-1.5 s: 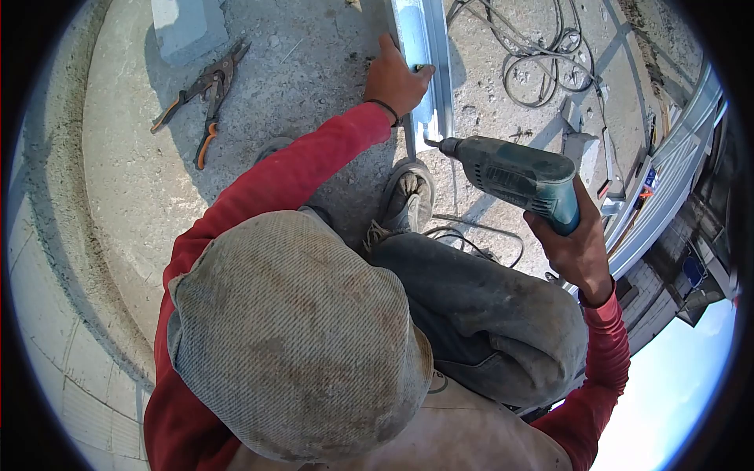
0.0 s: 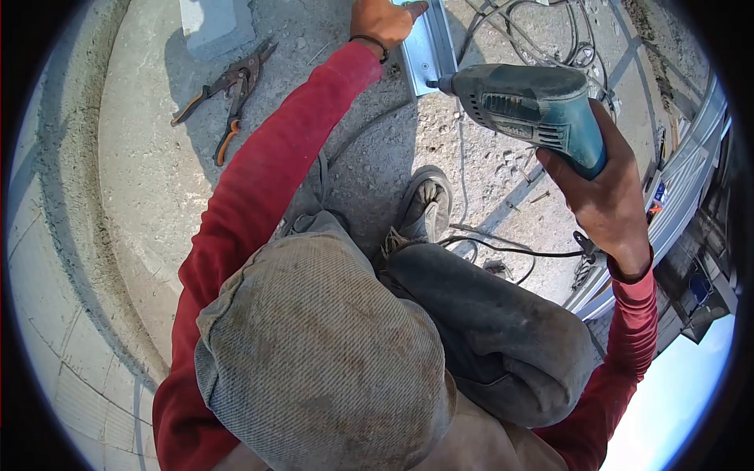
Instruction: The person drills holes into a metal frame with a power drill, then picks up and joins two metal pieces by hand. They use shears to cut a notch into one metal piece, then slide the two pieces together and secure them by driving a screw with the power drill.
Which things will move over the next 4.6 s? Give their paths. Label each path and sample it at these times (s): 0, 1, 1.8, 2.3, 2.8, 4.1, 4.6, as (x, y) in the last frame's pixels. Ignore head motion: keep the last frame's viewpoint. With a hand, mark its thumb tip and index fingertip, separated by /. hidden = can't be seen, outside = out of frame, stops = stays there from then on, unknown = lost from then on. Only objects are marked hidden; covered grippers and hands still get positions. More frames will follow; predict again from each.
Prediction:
teal corded power drill: (530, 108) (532, 102) (548, 109) (556, 121) (529, 109) (203, 64) (182, 80)
short silver metal channel: (424, 29) (421, 30) (419, 23) (414, 10) (185, 107) (250, 74) (241, 77)
left hand: (413, 11)/outside (418, 9)/outside (423, 12)/outside (418, 37)/(394, 14) (192, 121)/(206, 113) (243, 100)/(230, 91) (237, 100)/(232, 94)
right hand: (547, 155)/(562, 108) (549, 147)/(561, 112) (565, 154)/(575, 120) (572, 177)/(585, 141) (551, 175)/(568, 128) (226, 104)/(232, 40) (206, 112)/(201, 46)

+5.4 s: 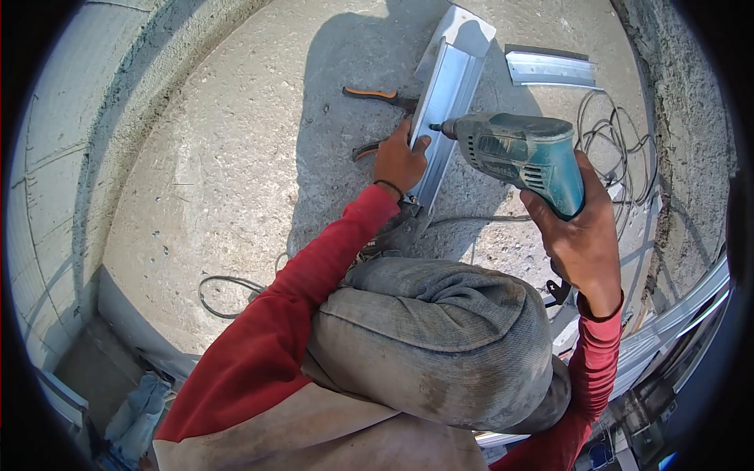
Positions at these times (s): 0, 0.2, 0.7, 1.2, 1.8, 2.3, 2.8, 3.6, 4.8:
teal corded power drill: (518, 153) (519, 153) (515, 154) (511, 153) (519, 158) (524, 161) (531, 166) (541, 179) (563, 333)
short silver metal channel: (442, 124) (442, 123) (440, 126) (438, 125) (437, 124) (437, 125) (437, 125) (434, 126) (588, 160)
left hand: (427, 139)/(414, 129) (426, 139)/(412, 128) (427, 137)/(411, 129) (422, 139)/(408, 128) (423, 140)/(409, 129) (423, 138)/(411, 132) (423, 138)/(412, 127) (421, 137)/(414, 122) (539, 189)/(568, 146)
right hand: (530, 198)/(548, 158) (529, 199)/(546, 158) (528, 199)/(545, 160) (526, 201)/(543, 157) (531, 210)/(550, 165) (536, 212)/(553, 167) (543, 219)/(560, 175) (549, 231)/(568, 189) (555, 354)/(549, 347)

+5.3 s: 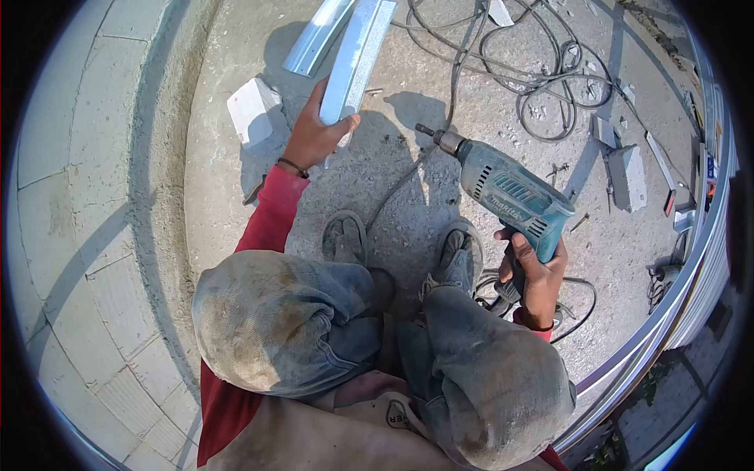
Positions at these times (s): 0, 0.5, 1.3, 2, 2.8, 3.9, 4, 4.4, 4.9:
teal corded power drill: (514, 198) (526, 205) (415, 176) (328, 174) (296, 175) stops
short silver metal channel: (357, 59) (318, 72) (210, 120) (239, 178) (234, 157) (243, 153) (241, 153) (243, 156) (247, 156)
left hand: (359, 117)/(336, 74) (315, 100)/(331, 84) (215, 119)/(232, 106) (250, 177)/(255, 164) (254, 165)/(251, 153) (262, 164)/(254, 157) (261, 165)/(253, 158) (262, 168)/(254, 160) (265, 169)/(258, 162)
right hand: (520, 233)/(522, 217) (534, 235)/(517, 233) (428, 219)/(434, 189) (342, 211)/(345, 173) (305, 208)/(300, 163) (298, 204)/(291, 162) (298, 202)/(292, 160) (299, 200)/(295, 161) (302, 204)/(298, 166)

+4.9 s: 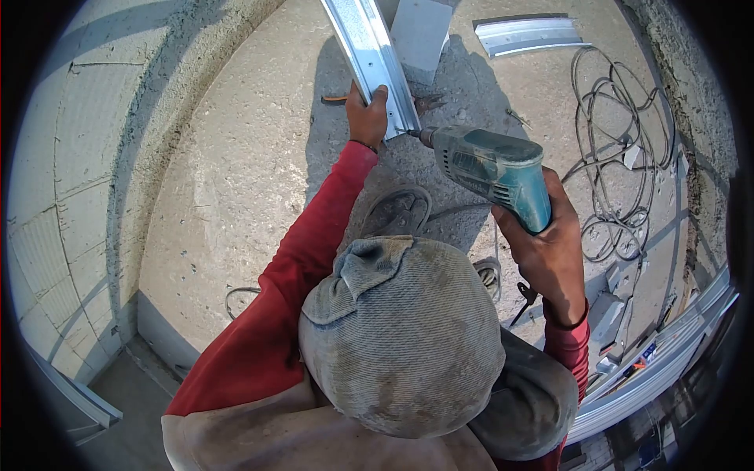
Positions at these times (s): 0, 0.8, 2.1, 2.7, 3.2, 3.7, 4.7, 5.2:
teal corded power drill: (490, 168) (511, 168) (558, 228) (558, 268) stops
short silver metal channel: (373, 61) (369, 64) (380, 52) (550, 93) (577, 122) (496, 57) (436, 74) (448, 84)
left hand: (382, 89)/(377, 76) (379, 89)/(375, 76) (397, 82)/(391, 67) (552, 133)/(543, 111) (539, 181)/(544, 139) (510, 101)/(486, 59) (442, 72)/(444, 63) (454, 93)/(452, 81)
right hand: (500, 211)/(517, 173) (518, 202)/(527, 178) (567, 259)/(559, 249) (577, 277)/(588, 280) (472, 216)/(469, 214) (449, 252)/(452, 246) (519, 129)/(526, 116) (555, 273)/(571, 270)

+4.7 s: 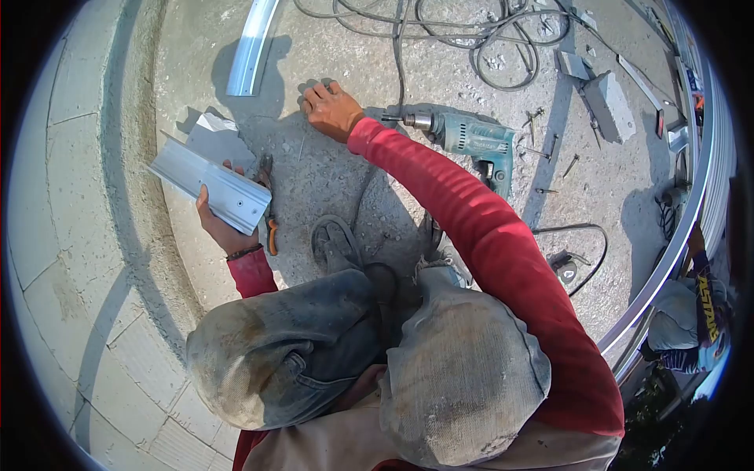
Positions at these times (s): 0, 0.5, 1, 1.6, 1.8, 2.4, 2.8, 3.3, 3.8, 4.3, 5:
short silver metal channel: (210, 185) (226, 172) (236, 160) (277, 101) (268, 46) (268, 50) (291, 103) (347, 133) (431, 103) (511, 50) (503, 63)
short silver metal channel: (252, 45) (252, 45) (252, 45) (252, 45) (252, 45) (234, 53) (224, 102) (228, 95) (242, 110) (346, 142) (365, 126)
left hand: (201, 190)/(214, 166) (226, 179)/(235, 160) (239, 171)/(249, 158) (266, 112)/(267, 112) (251, 59)/(247, 62) (264, 75)/(242, 73) (289, 140)/(275, 135) (299, 142)/(300, 116) (303, 143)/(287, 123) (333, 172)/(324, 151) (326, 177)/(322, 150)
right hand: (314, 106)/(305, 92) (464, 154)/(470, 133) (400, 228)/(393, 216) (511, 174)/(515, 159) (458, 204)/(461, 187) (457, 191)/(459, 173) (323, 153)/(348, 118) (362, 139)/(366, 134) (453, 82)/(440, 78) (577, 26)/(553, 21) (555, 22)/(522, 17)

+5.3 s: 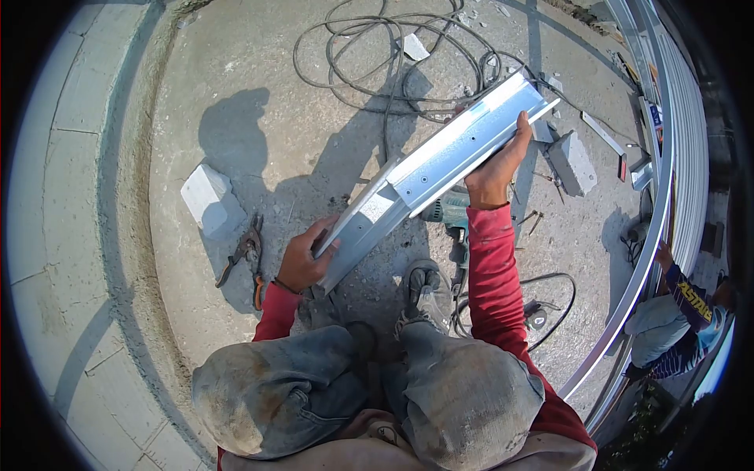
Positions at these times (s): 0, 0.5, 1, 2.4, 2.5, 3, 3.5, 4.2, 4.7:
short silver metal channel: (471, 141) (430, 154) (316, 212) (322, 211) (320, 212) (314, 215) (318, 215) (316, 209) (307, 208)
short silver metal channel: (359, 226) (316, 236) (260, 290) (246, 303) (244, 303) (235, 292) (233, 289) (231, 283) (224, 285)
left hand: (334, 242)/(335, 217) (295, 239)/(296, 220) (251, 304)/(244, 287) (286, 279)/(282, 270) (285, 279)/(280, 271) (278, 289)/(276, 280) (273, 283)/(274, 276) (281, 278)/(264, 271) (272, 279)/(255, 272)
right hand: (524, 115)/(490, 100) (468, 132)/(447, 125) (332, 191)/(324, 198) (311, 255)/(284, 221) (310, 258)/(281, 224) (301, 270)/(279, 224) (287, 261)/(286, 220) (272, 224)/(286, 217) (269, 236)/(281, 223)

